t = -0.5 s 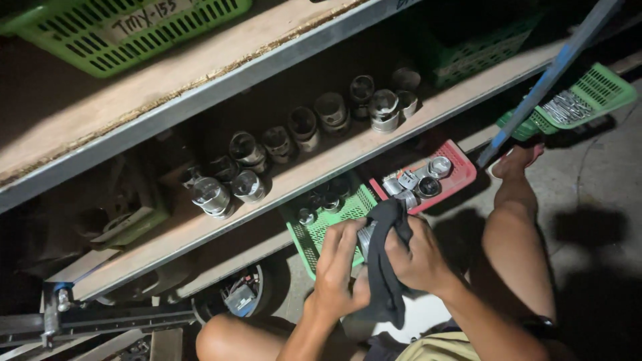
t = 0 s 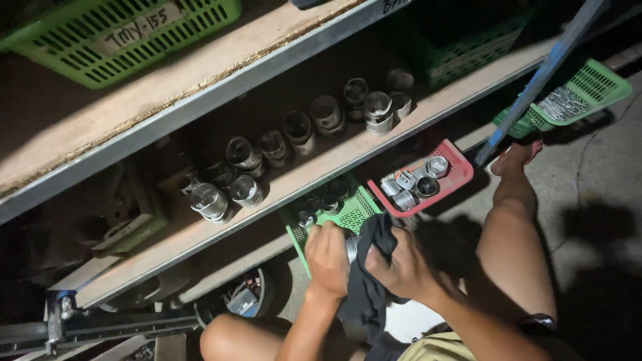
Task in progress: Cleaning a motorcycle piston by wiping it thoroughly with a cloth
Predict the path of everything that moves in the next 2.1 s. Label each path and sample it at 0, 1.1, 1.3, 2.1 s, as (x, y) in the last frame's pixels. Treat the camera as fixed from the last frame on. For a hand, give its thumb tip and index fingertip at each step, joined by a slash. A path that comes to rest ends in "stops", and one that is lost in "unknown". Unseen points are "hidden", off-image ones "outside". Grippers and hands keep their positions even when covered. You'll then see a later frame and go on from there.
dark gray cloth: (368, 271) (371, 256) (365, 261) (366, 242)
left hand: (366, 246)/(348, 241) (349, 243)/(347, 237) (337, 244)/(349, 233) (355, 243)/(349, 239)
right hand: (370, 254)/(374, 252) (345, 258)/(371, 242) (348, 246)/(371, 246) (344, 252)/(368, 238)

